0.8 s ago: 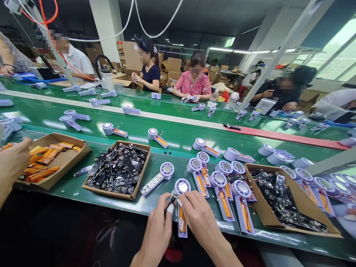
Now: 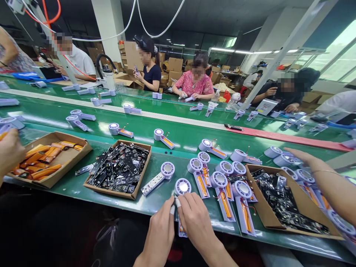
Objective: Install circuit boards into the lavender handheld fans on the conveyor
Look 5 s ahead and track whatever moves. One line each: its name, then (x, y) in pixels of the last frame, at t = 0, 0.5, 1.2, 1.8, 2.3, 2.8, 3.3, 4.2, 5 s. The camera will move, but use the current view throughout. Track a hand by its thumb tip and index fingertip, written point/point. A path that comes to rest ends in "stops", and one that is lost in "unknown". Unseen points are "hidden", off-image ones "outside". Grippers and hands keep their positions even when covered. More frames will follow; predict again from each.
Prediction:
black circuit board: (174, 198) (174, 199) (174, 201) (167, 205) (169, 202) (170, 201) (171, 204) (169, 204) (199, 222)
left hand: (171, 211)/(177, 198) (170, 214)/(179, 200) (168, 208)/(179, 198) (168, 207)/(175, 193) (166, 211)/(176, 195) (167, 211)/(180, 199) (169, 208)/(176, 200) (175, 205)/(181, 195) (181, 199)/(182, 196)
right hand: (183, 202)/(178, 205) (182, 202)/(181, 213) (181, 198)/(182, 204) (195, 201)/(192, 195) (194, 199)/(187, 193) (184, 200)/(179, 197) (184, 201)/(176, 198) (182, 196)/(176, 194) (193, 202)/(191, 196)

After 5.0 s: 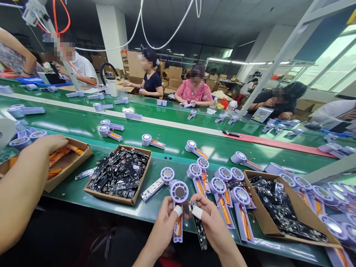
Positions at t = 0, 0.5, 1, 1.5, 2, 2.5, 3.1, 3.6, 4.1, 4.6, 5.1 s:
lavender handheld fan: (179, 208) (178, 206) (176, 201) (180, 208) (178, 203) (177, 199) (175, 202) (187, 196) (184, 193) stops
black circuit board: (199, 228) (198, 229) (186, 222) (189, 227) (189, 219) (191, 218) (177, 217) (188, 204) (186, 200) (185, 199) (184, 197)
left hand: (181, 205)/(182, 202) (181, 206)/(181, 198) (178, 203)/(177, 197) (184, 213)/(183, 203) (176, 204)/(177, 197) (176, 205)/(175, 192) (172, 201)/(172, 192) (170, 196)/(174, 189) (158, 205)/(160, 193) (157, 206)/(159, 193) (159, 201)/(161, 187)
right hand: (192, 208)/(191, 202) (192, 207)/(191, 200) (188, 227)/(187, 228) (186, 209)/(190, 232) (185, 223)/(184, 205) (184, 217)/(184, 200) (181, 236)/(180, 199) (188, 211)/(188, 196) (189, 209)/(185, 196) (190, 210)/(184, 198) (189, 210)/(183, 194)

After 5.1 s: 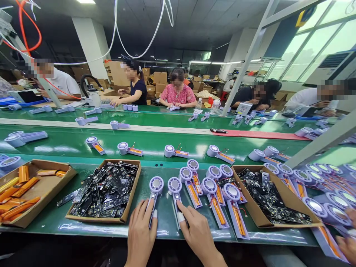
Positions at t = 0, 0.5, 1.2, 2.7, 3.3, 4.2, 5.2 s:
lavender handheld fan: (176, 199) (175, 200) (175, 201) (152, 140) (183, 150) stops
black circuit board: (178, 205) (175, 206) (174, 207) hidden (185, 154) stops
lavender handheld fan: (154, 197) (153, 197) (152, 197) (148, 141) (175, 151) stops
lavender handheld fan: (95, 145) (95, 145) (95, 145) (95, 145) (95, 145) (154, 198) (159, 192)
lavender handheld fan: (128, 150) (128, 150) (128, 150) (128, 150) (118, 142) (171, 191) (176, 188)
left hand: (154, 214)/(154, 198) (153, 215)/(154, 200) (153, 215)/(154, 200) (161, 215)/(163, 208) outside/(31, 179) (110, 173)/(112, 171) (142, 197)/(146, 193)
right hand: (184, 218)/(177, 202) (184, 217)/(177, 202) (184, 217)/(177, 202) (165, 148)/(168, 144) (130, 154)/(132, 152) (173, 203)/(174, 201) (171, 200)/(165, 197)

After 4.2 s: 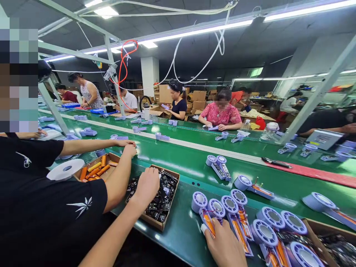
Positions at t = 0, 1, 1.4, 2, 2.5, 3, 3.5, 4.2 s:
lavender handheld fan: (204, 212) (211, 208) (212, 216) (211, 232) (209, 239) stops
lavender handheld fan: (217, 213) (222, 212) (223, 223) stops
black circuit board: hidden (183, 203) (195, 227) (196, 234) (184, 233) (182, 237) (192, 236) (191, 238)
left hand: (157, 174)/(158, 173) (184, 206)/(186, 205) (200, 234)/(197, 231) (208, 238)/(207, 240) (199, 236)/(193, 234) (191, 238)/(193, 237) (189, 249)/(194, 240) (191, 243)/(197, 251)
right hand: (212, 229)/(211, 227) (210, 224)/(203, 217) (213, 222)/(205, 221) (212, 243)/(204, 240) (207, 248)/(192, 236) (202, 242)/(195, 240) (202, 242)/(197, 245) (202, 241)/(194, 240)

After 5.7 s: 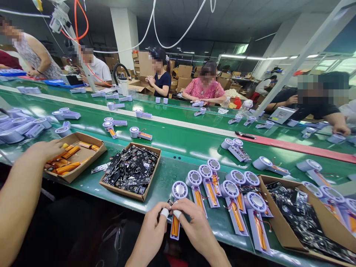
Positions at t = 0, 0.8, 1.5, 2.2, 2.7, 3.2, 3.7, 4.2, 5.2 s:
black circuit board: (169, 204) (166, 207) (170, 206) (163, 212) (165, 209) (165, 211) (170, 208) (170, 206) (182, 228)
left hand: (168, 209)/(173, 211) (167, 211)/(170, 199) (168, 213)/(175, 204) (165, 212)/(170, 197) (160, 218)/(177, 205) (164, 215)/(168, 203) (167, 218)/(173, 206) (166, 212)/(175, 208) (167, 210)/(172, 204)
right hand: (178, 211)/(170, 212) (180, 205)/(172, 203) (179, 206)/(175, 211) (190, 209)/(176, 204) (180, 204)/(176, 203) (178, 206)/(173, 206) (178, 207)/(172, 207) (177, 205)/(169, 206) (179, 206)/(175, 203)

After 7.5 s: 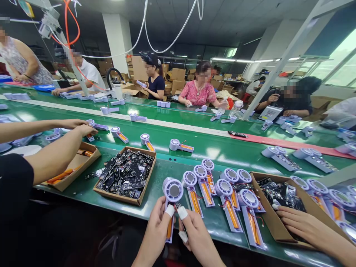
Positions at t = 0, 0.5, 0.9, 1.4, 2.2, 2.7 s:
lavender handheld fan: (171, 207) (169, 208) (167, 209) (171, 205) (171, 204) (174, 197)
black circuit board: (181, 220) (181, 217) (179, 221) (180, 218) (174, 220) (176, 203)
left hand: (172, 204)/(173, 197) (170, 201)/(174, 201) (171, 202)/(170, 195) (170, 205)/(170, 195) (169, 203)/(173, 198) (158, 192)/(161, 200)
right hand: (180, 208)/(180, 225) (184, 226)/(181, 206) (182, 230)/(180, 209) (181, 222)/(177, 205) (173, 237)/(178, 201) (178, 211)/(175, 197)

